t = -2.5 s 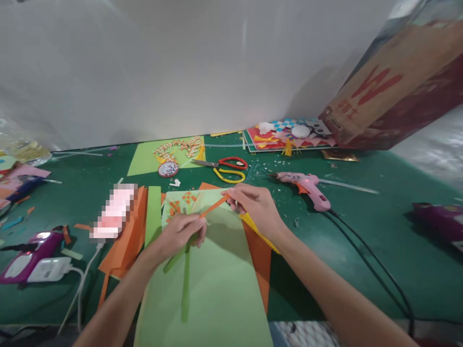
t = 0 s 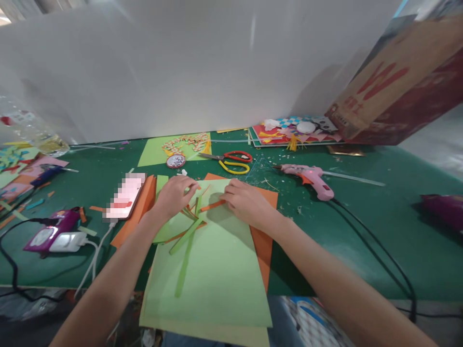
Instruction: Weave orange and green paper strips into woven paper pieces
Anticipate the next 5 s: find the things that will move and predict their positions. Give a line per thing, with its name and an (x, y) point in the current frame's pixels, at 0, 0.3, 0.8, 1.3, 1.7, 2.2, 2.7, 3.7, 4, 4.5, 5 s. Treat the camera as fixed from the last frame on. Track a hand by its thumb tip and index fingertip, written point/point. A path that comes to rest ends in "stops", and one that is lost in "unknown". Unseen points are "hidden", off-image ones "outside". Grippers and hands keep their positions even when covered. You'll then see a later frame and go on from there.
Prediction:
folded orange paper strip: (211, 206) (210, 208) (214, 208) (221, 207) (221, 207) (221, 207) (227, 204) (225, 204) stops
folded green paper strip: (186, 235) (186, 235) (185, 237) (205, 191) (219, 151) (214, 166) stops
left hand: (198, 186)/(198, 189) (199, 202)/(193, 205) (195, 201)/(190, 207) (198, 187)/(197, 195) (218, 212)/(215, 202) (211, 193)/(212, 203) (217, 205)/(222, 200) (214, 200)/(221, 201) (212, 198)/(217, 199) (216, 204)/(219, 199) (211, 201)/(218, 199)
right hand: (227, 199)/(221, 202) (224, 201)/(224, 205) (201, 225)/(197, 220) (219, 191)/(219, 191) (240, 167)/(240, 168) (233, 173)/(233, 173) (238, 170)/(238, 171) stops

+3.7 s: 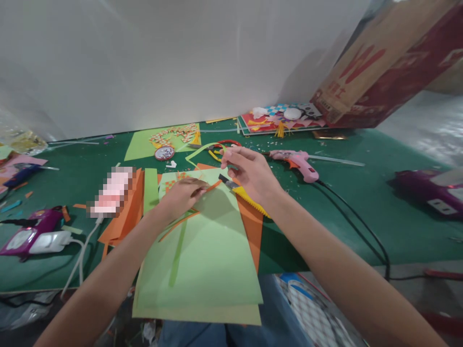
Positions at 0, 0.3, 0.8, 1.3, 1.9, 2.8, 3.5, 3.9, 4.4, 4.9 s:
folded orange paper strip: (211, 189) (207, 189) (209, 189) (209, 187) (208, 186) (211, 188) (215, 187) (216, 184) (202, 172) (193, 164)
folded green paper strip: (200, 149) (200, 150) (201, 151) (199, 152) (199, 152) (201, 153) (204, 155) (203, 154) (202, 153) (200, 165)
left hand: (202, 189)/(210, 190) (200, 187)/(206, 188) (205, 193)/(207, 189) (200, 190)/(207, 189) (199, 185)/(202, 190) (201, 188)/(206, 187) (208, 189)/(204, 187) (205, 190)/(205, 192) (199, 180)/(201, 179) (193, 167)/(191, 171)
right hand: (223, 153)/(224, 156) (223, 153)/(224, 156) (222, 153)/(224, 158) (222, 153)/(223, 158) (222, 154)/(223, 158) (222, 154)/(223, 159) (219, 156)/(220, 158) (222, 155)/(223, 156) (221, 155)/(222, 156) (209, 171)/(211, 170)

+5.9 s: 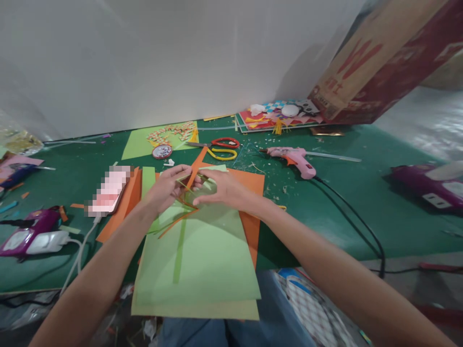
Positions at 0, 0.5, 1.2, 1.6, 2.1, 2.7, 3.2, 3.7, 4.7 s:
folded orange paper strip: (196, 168) (196, 166) (195, 167) (198, 171) (192, 186) (184, 194) (183, 197) (183, 198) (187, 192)
folded green paper strip: (203, 177) (205, 182) (202, 179) (202, 182) (200, 175) (204, 178) (203, 181) (214, 188) (220, 194)
left hand: (197, 170)/(194, 175) (198, 170)/(196, 174) (195, 175)/(195, 171) (194, 180)/(198, 178) (200, 173)/(200, 182) (201, 170)/(195, 177) (204, 174)/(199, 181) (204, 174)/(201, 180) (205, 177)/(200, 185)
right hand: (190, 200)/(193, 186) (198, 191)/(197, 188) (198, 169)/(205, 189) (199, 180)/(200, 191) (206, 176)/(207, 186) (207, 176)/(209, 185) (200, 176)/(209, 190) (205, 178)/(211, 191) (203, 179)/(211, 190)

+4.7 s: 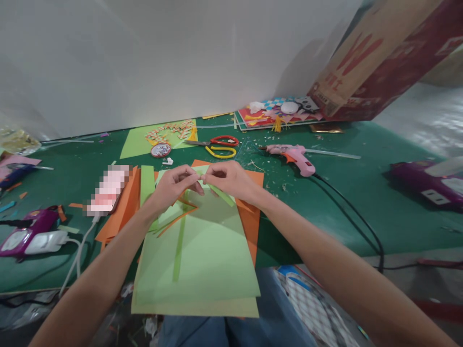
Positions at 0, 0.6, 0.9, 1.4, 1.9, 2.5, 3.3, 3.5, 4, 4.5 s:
folded orange paper strip: (185, 191) (198, 165) (188, 168) (186, 155) (190, 158) (186, 155) (171, 151) (172, 151) (174, 151) (151, 141)
folded green paper strip: (218, 192) (213, 155) (210, 160) (205, 168) (212, 175) (207, 172) (197, 155) (198, 155) (200, 157) (184, 138)
folded orange paper strip: (175, 220) (175, 220) (175, 220) (175, 220) (175, 220) (175, 220) (175, 220) (174, 221) (176, 214) (191, 187)
left hand: (203, 175)/(198, 183) (193, 166)/(188, 176) (204, 171)/(203, 187) (199, 171)/(199, 183) (197, 173)/(198, 189) (198, 175)/(192, 187) (186, 163)/(184, 173) (188, 163)/(186, 174) (191, 165)/(187, 175) (173, 152)/(174, 162)
right hand: (201, 177)/(210, 188) (215, 164)/(217, 173) (202, 174)/(211, 188) (204, 168)/(201, 169) (201, 177)/(204, 183) (204, 173)/(205, 174) (192, 211)/(194, 210) (194, 208)/(192, 209) (194, 206)/(201, 208) (197, 187)/(208, 192)

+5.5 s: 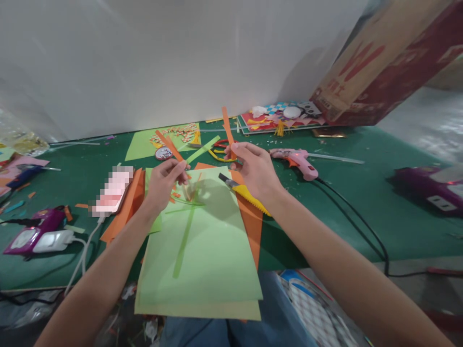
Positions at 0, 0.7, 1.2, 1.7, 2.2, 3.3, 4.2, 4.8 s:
folded orange paper strip: (171, 148) (177, 149) (169, 148) (155, 142) (169, 145) (177, 150) (184, 149) (182, 151)
folded green paper strip: (203, 150) (193, 173) (182, 169) (163, 158) (186, 158) (197, 159) (217, 163) (216, 156)
folded orange paper strip: (229, 134) (209, 157) (212, 149) (206, 156) (204, 152) (208, 149) (205, 159) (210, 157)
left hand: (188, 161)/(186, 171) (197, 168)/(191, 179) (191, 164)/(189, 171) (179, 154)/(178, 162) (190, 162)/(186, 169) (189, 166)/(188, 175) (201, 170)/(197, 179) (200, 169)/(196, 177)
right hand: (230, 146)/(231, 152) (212, 162)/(213, 170) (216, 158)/(219, 164) (213, 163)/(216, 170) (211, 164)/(214, 171) (206, 169)/(210, 168) (203, 177)/(205, 175) (211, 162)/(213, 165)

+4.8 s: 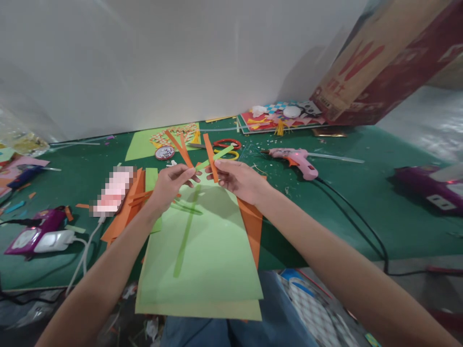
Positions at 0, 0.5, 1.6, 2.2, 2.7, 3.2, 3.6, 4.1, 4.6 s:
folded green paper strip: (216, 156) (211, 151) (214, 153) (213, 152) (215, 158) (216, 171) (221, 171) (206, 153) (206, 151)
folded orange paper strip: (211, 157) (214, 163) (216, 155) (207, 165) (205, 162) (214, 166) (219, 175) (207, 157) (225, 144)
left hand: (200, 169)/(197, 177) (195, 164)/(192, 174) (196, 167)/(193, 176) (194, 167)/(191, 177) (197, 169)/(193, 180) (202, 173)/(199, 182) (204, 175)/(200, 185) (192, 163)/(190, 173) (193, 162)/(190, 174)
right hand: (211, 162)/(213, 165) (214, 161)/(213, 161) (216, 164)/(219, 158) (211, 169)/(211, 168) (208, 169)/(211, 168) (206, 174)/(210, 175) (209, 174)/(209, 174) (212, 165)/(215, 163) (225, 153)/(230, 154)

